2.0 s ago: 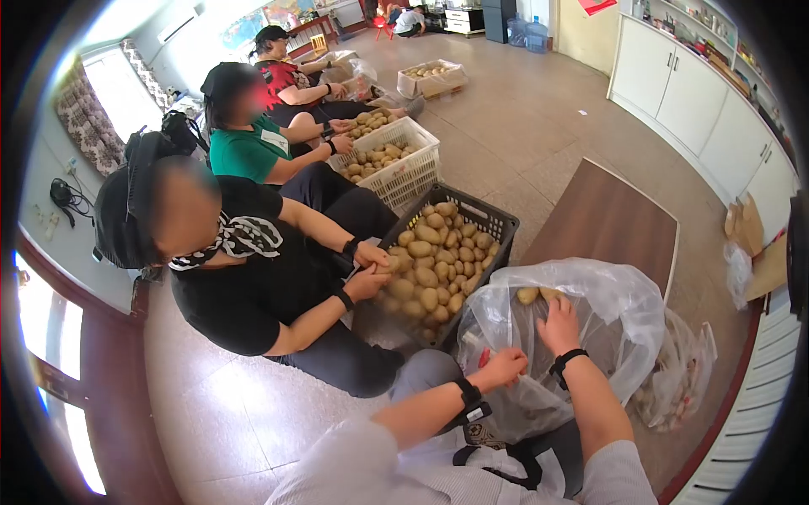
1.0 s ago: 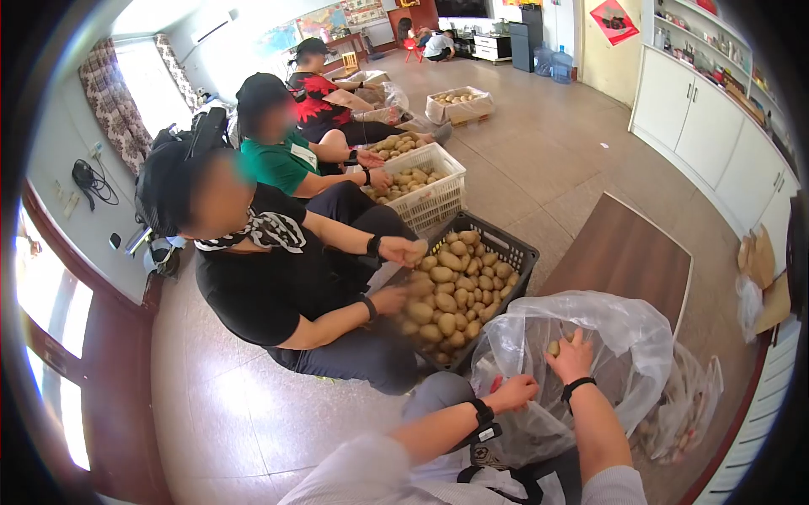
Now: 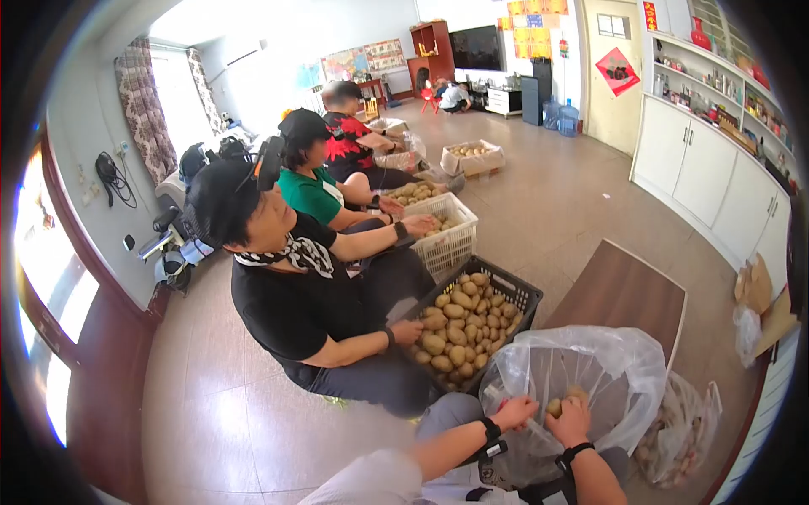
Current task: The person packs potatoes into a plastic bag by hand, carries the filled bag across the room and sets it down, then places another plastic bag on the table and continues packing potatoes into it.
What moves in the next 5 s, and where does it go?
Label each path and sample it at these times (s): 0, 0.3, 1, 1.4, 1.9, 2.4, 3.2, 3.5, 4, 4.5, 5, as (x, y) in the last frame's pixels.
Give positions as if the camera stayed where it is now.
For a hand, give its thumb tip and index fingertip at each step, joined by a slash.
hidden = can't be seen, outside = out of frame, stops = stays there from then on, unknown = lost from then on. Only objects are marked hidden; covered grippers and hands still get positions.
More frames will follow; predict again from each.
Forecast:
small yellow potato: (555, 408) (548, 407) (529, 405) (477, 359) hidden hidden hidden hidden hidden hidden hidden
oval yellow potato: (575, 395) (576, 398) (576, 398) (576, 398) (573, 394) (571, 400) (523, 414) (506, 393) (485, 341) hidden hidden
left hand: (538, 403)/(534, 408) (544, 399)/(541, 405) (535, 383)/(535, 389) (470, 343)/(480, 348) (492, 355)/(498, 360) (532, 403)/(533, 408) (525, 390)/(533, 398) (504, 371)/(514, 382) (491, 339)/(491, 346) (516, 362)/(492, 346) (515, 365)/(505, 346)
right hand: (552, 412)/(563, 403) (530, 412)/(542, 408) (547, 426)/(556, 418) (545, 433)/(554, 423) (564, 410)/(574, 394) (560, 414)/(567, 393) (520, 420)/(531, 399) (534, 433)/(543, 417) (542, 441)/(552, 425) (646, 408)/(670, 400) (625, 423)/(643, 422)

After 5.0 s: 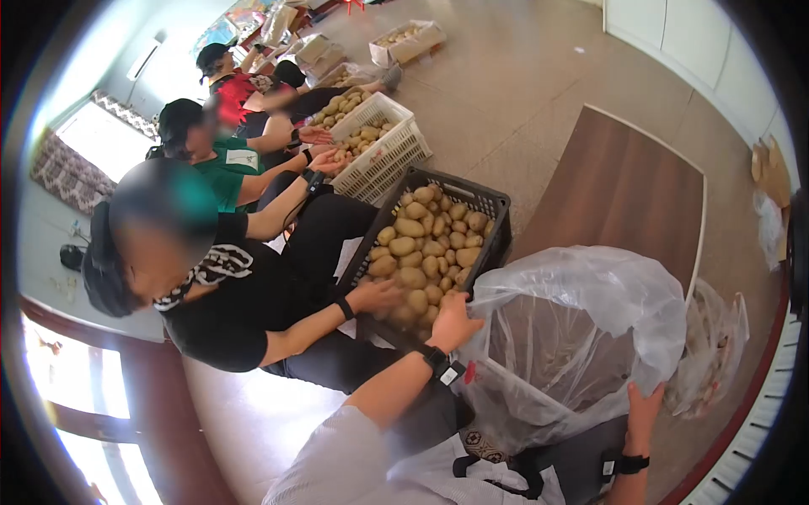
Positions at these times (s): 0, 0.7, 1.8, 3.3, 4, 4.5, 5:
clear plastic bag with red print: (571, 341) (589, 350) (565, 231) (238, 415) (197, 404) (194, 345) (189, 285)
left hand: (480, 315)/(464, 288) (509, 433)/(498, 432) (329, 491)/(301, 394) (169, 475)/(178, 469) (134, 433)/(140, 429) (163, 443)/(168, 444) (142, 386)/(147, 388)
right hand: (631, 384)/(657, 375) (618, 431)/(610, 442) unknown

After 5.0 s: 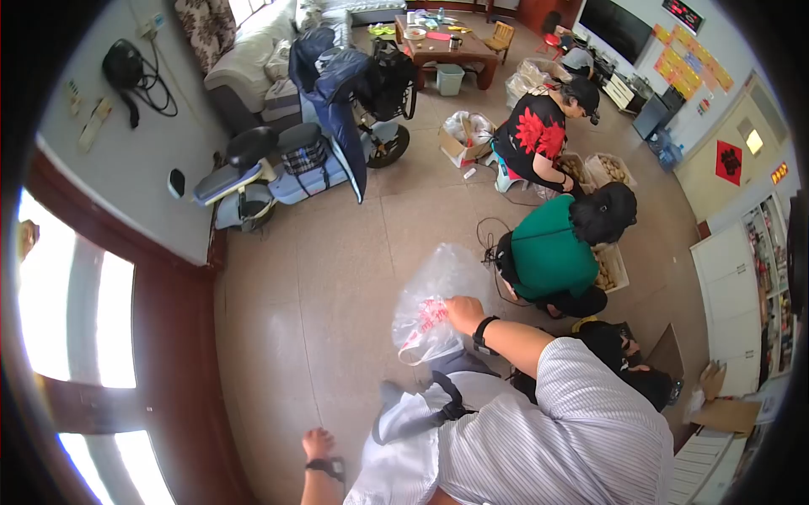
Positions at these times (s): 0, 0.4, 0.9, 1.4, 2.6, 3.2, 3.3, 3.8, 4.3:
clear plastic bag with red print: (439, 303) (438, 247) (494, 190) stops
left hand: (323, 428)/(325, 427) (330, 352)/(333, 353) (342, 278)/(346, 285) (376, 204)/(373, 204) (508, 418)/(503, 415) (561, 469)/(557, 469) (553, 465)/(549, 466) (573, 492)/(570, 493) outside/(603, 504)
right hand: (449, 307)/(451, 309) (469, 203)/(467, 202) (497, 188)/(498, 189) (506, 344)/(502, 357) outside/(404, 502) outside outside outside outside

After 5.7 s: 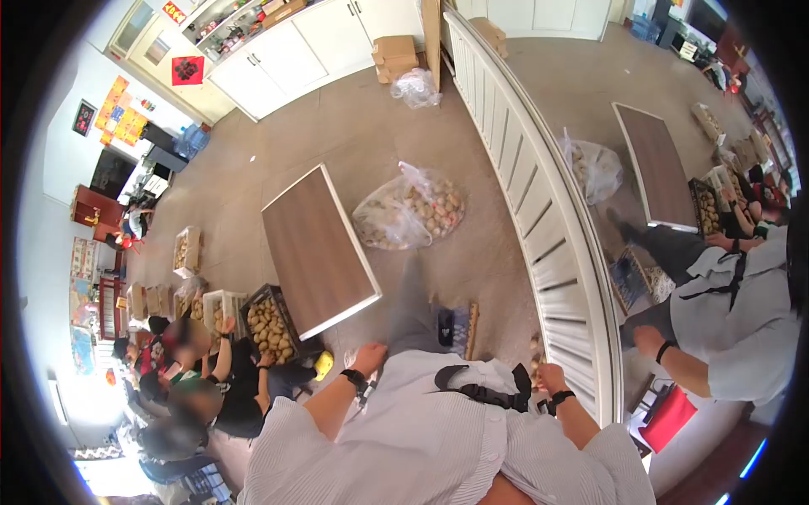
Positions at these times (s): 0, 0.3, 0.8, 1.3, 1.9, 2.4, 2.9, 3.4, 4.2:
plastic bag full of potatoes: (408, 211) (408, 211) (408, 211) (408, 211) (400, 211) (393, 202) (390, 202) (380, 181) (386, 182)
left hand: (383, 347)/(385, 349) (377, 287)/(376, 293) (357, 254)/(360, 262) (375, 238)/(378, 244) (385, 242)/(381, 248) (384, 237)/(379, 242) (388, 241)/(385, 248) (401, 186)/(390, 183) (386, 177)/(386, 184)
right hand: (534, 368)/(534, 371) (514, 322)/(516, 325) (431, 190)/(433, 196) (419, 173)/(422, 178) (406, 216)/(411, 212) (399, 198)/(398, 198) (396, 182)/(399, 181) (395, 178)/(401, 179) (438, 155)/(444, 158)

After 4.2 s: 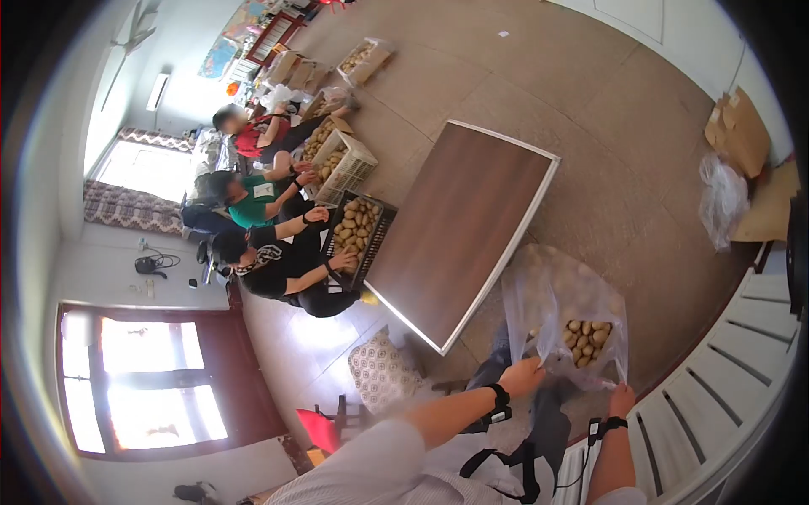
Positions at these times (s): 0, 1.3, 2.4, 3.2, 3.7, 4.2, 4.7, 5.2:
plastic bag full of potatoes: (565, 316) (518, 395) (299, 290) (329, 243) (343, 247) (351, 252) stops
left hand: (543, 367)/(536, 367) (486, 392)/(488, 391) (213, 334)/(218, 333) (314, 261)/(321, 270) (326, 266)/(333, 272) (332, 282)/(340, 292) (333, 289)/(344, 298) (335, 298)/(345, 306)
right hand: (620, 378)/(618, 385) (610, 417)/(601, 434) (255, 191)/(264, 214) (302, 176)/(309, 183) (332, 181)/(340, 186) (350, 186)/(358, 189) (348, 196)/(358, 196) (342, 202)/(352, 205)

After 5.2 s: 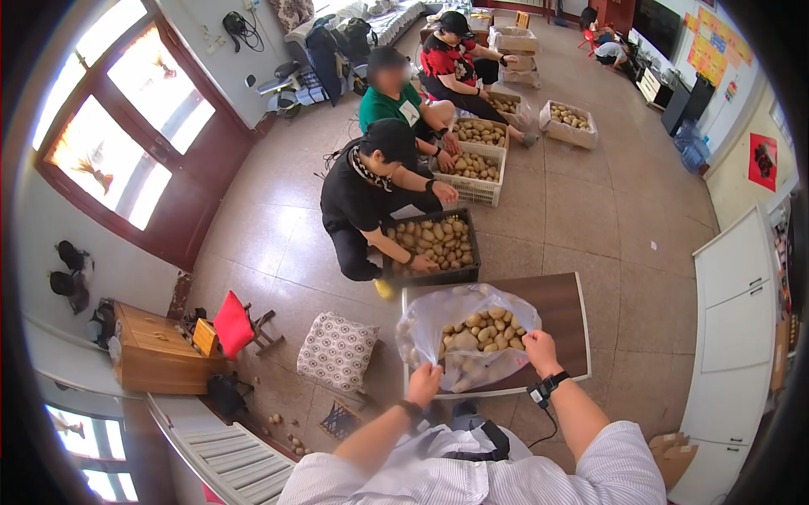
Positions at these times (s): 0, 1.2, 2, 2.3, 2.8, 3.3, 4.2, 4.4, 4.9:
left hand: (439, 364)/(436, 372) (406, 363)/(407, 352) (381, 350)/(387, 350) (372, 359)/(374, 351) (375, 348)/(374, 336) (369, 316)/(371, 314) (323, 313)/(321, 315) (338, 313)/(349, 310) (374, 303)/(390, 302)
right hand: (527, 333)/(526, 336) (376, 303)/(397, 266) (386, 412)/(397, 406) (398, 442)/(401, 436) (401, 427)/(405, 424) (377, 398)/(383, 396) (359, 374)/(355, 372) (367, 355)/(360, 355) (369, 349)/(380, 352)

